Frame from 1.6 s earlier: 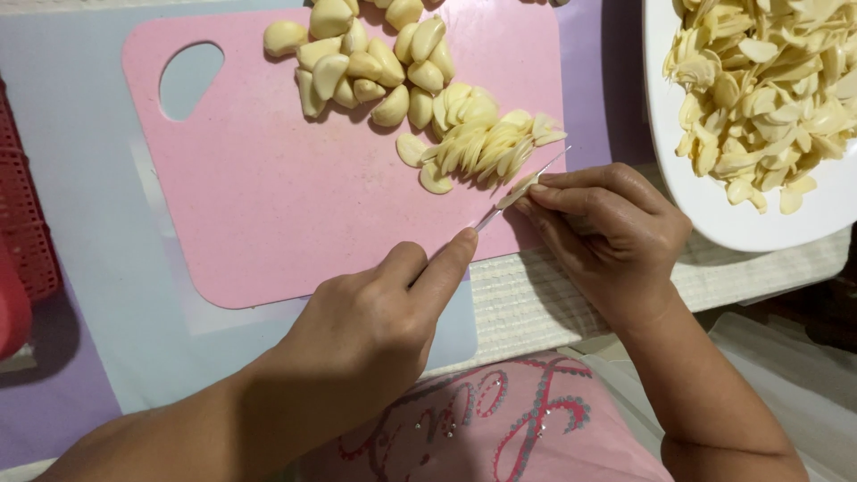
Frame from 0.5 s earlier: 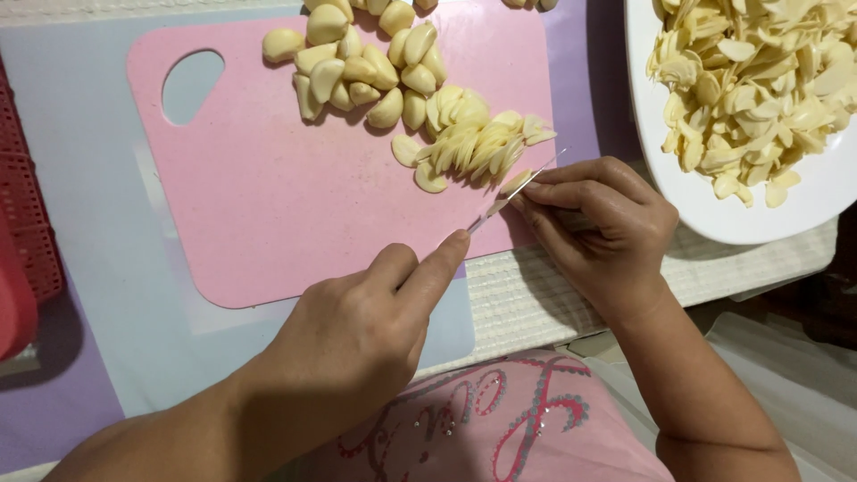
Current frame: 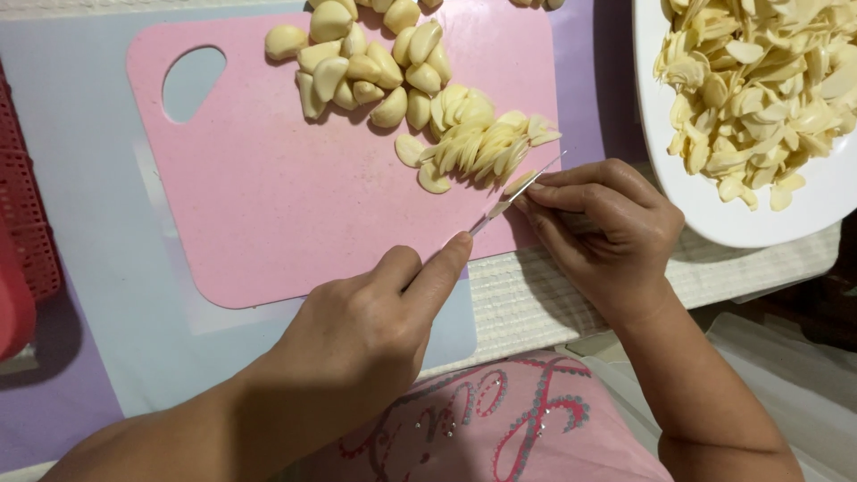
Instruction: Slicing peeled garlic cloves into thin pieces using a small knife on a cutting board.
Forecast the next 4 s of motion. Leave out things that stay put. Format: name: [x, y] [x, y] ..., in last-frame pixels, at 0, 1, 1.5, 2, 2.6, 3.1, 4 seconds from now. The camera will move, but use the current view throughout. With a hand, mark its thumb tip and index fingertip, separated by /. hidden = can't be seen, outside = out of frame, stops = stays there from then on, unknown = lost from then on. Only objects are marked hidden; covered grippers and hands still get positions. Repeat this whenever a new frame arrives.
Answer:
left hand: [388, 307]/[460, 236] [399, 306]/[456, 231] [390, 307]/[456, 239] [386, 313]/[457, 243] [398, 301]/[464, 233] [410, 298]/[473, 222] [389, 315]/[453, 246]

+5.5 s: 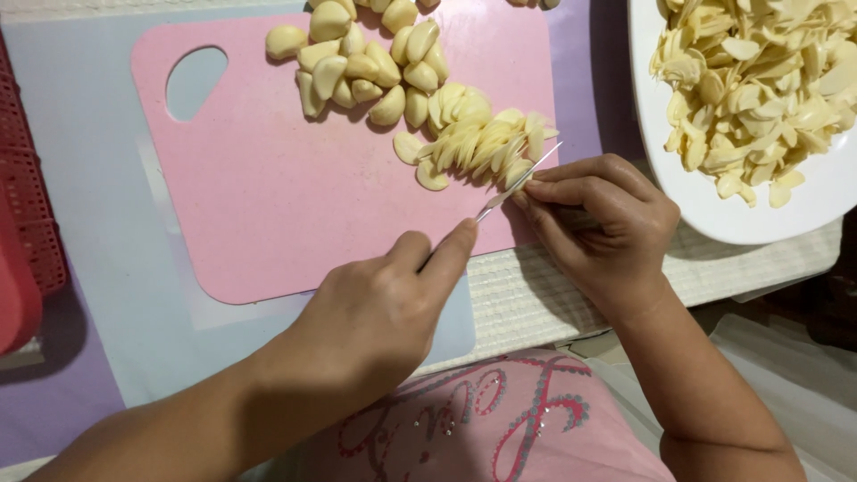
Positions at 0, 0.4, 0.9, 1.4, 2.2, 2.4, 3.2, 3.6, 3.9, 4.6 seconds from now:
small knife with dark green handle: [486, 210] [467, 221] [475, 214] [476, 225] [485, 214] [487, 208] [478, 222] [480, 223] [478, 225] [484, 219]
left hand: [409, 294]/[465, 222] [394, 304]/[446, 235] [403, 297]/[453, 228] [382, 310]/[451, 241] [410, 296]/[465, 227] [416, 289]/[467, 220] [396, 307]/[456, 236] [393, 305]/[458, 238] [384, 310]/[454, 239] [401, 300]/[464, 233]

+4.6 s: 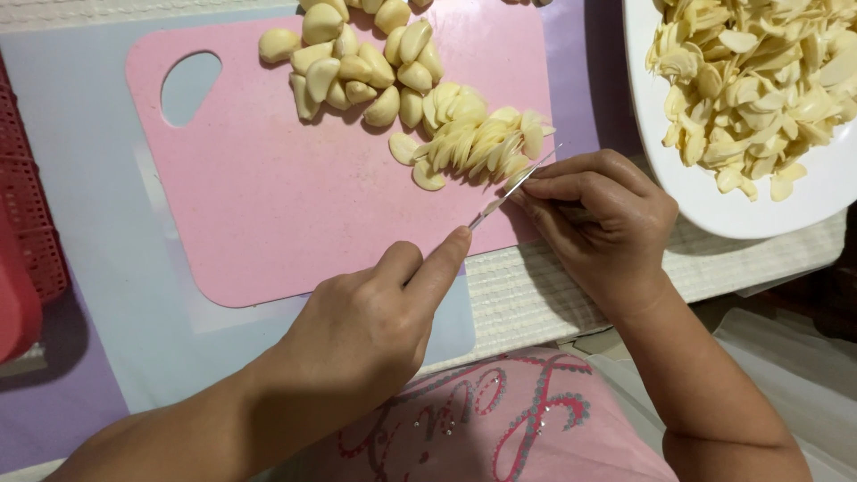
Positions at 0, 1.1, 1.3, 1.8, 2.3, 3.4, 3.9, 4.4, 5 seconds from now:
small knife with dark green handle: [479, 218] [466, 221] [470, 218] [473, 226] [479, 219] [477, 213] [449, 220] [436, 248] [439, 237]
peeled garlic clove: [520, 183] [518, 183] [519, 182] [518, 185] [517, 185] [513, 191] [569, 171] outside hidden
left hand: [398, 301]/[460, 232] [407, 294]/[447, 231] [397, 304]/[448, 231] [382, 312]/[447, 242] [405, 304]/[458, 233] [405, 291]/[454, 225] [397, 259]/[438, 217] [399, 263]/[446, 233] [400, 264]/[441, 226]
right hand: [521, 189]/[530, 189] [521, 192]/[530, 192] [520, 191]/[529, 191] [521, 189]/[531, 193] [522, 188]/[530, 193] [503, 202]/[523, 193] [567, 163]/[584, 165] outside [556, 143]/[532, 105]

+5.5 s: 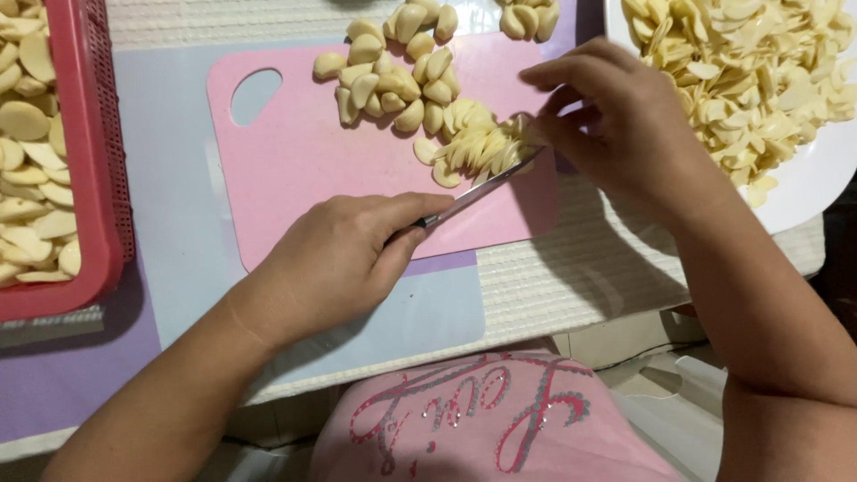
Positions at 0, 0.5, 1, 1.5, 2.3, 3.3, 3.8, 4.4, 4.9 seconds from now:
small knife with dark green handle: [447, 213] [456, 201] [481, 212] [472, 207] [481, 200] [480, 214] [485, 216] stops
peeled garlic clove: [438, 63] [438, 63] [438, 63] [438, 63] [564, 141] [526, 190] stops
left hand: [415, 234]/[451, 203] [422, 227]/[459, 189] [435, 250]/[469, 218] [425, 249]/[459, 215] [432, 244]/[466, 208] [426, 264]/[464, 221] [422, 272]/[467, 226] [406, 281]/[468, 229] [408, 287]/[470, 231]
right hand: [541, 120]/[526, 82] [620, 76]/[612, 41] [531, 67]/[521, 29] [440, 57]/[411, 48] [591, 148]/[573, 123] [529, 204]/[536, 194] stops

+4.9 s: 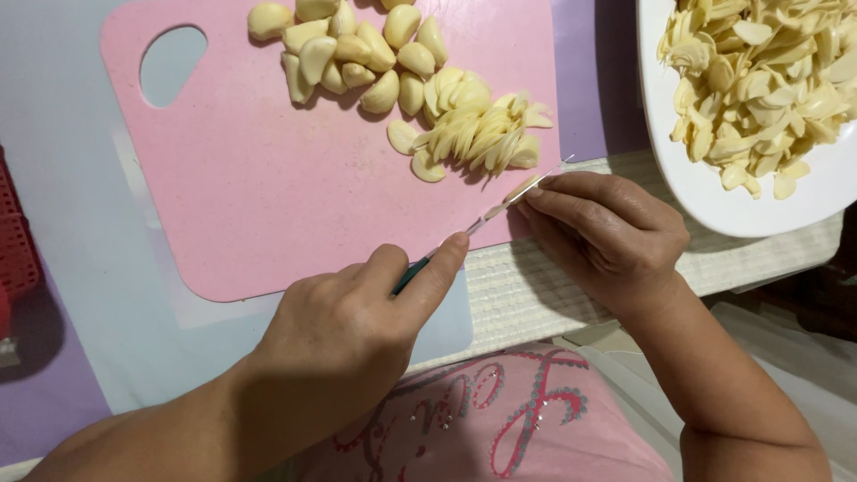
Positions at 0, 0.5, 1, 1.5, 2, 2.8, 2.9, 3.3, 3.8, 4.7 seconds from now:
small knife with dark green handle: [475, 225] [480, 222] [482, 219] [472, 213] [480, 223] [486, 217] [490, 212] [478, 221] [483, 225] [491, 213]
left hand: [383, 304]/[455, 239] [389, 294]/[460, 237] [396, 297]/[464, 231] [382, 291]/[452, 225] [377, 303]/[459, 236] [394, 297]/[467, 232] [399, 294]/[472, 228] [389, 301]/[457, 233] [380, 306]/[463, 238] [403, 294]/[470, 228]

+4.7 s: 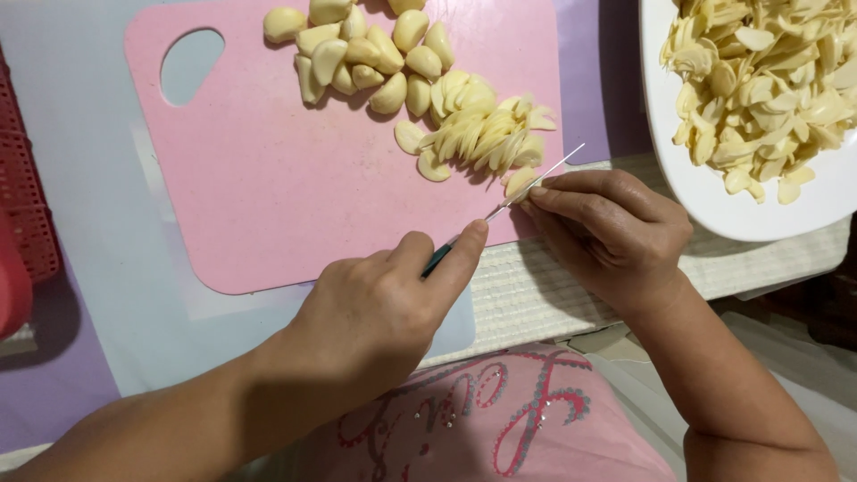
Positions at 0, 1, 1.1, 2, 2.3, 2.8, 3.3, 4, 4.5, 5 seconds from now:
small knife with dark green handle: [494, 213] [485, 220] [485, 220] [488, 219] [494, 213] [478, 220] [486, 222] [486, 223] [494, 212] [483, 218]
left hand: [406, 291]/[474, 227] [388, 299]/[466, 233] [387, 301]/[464, 234] [396, 296]/[468, 234] [407, 293]/[475, 227] [395, 297]/[458, 229] [387, 302]/[466, 235] [394, 301]/[467, 237] [420, 292]/[478, 226] [398, 288]/[467, 229]

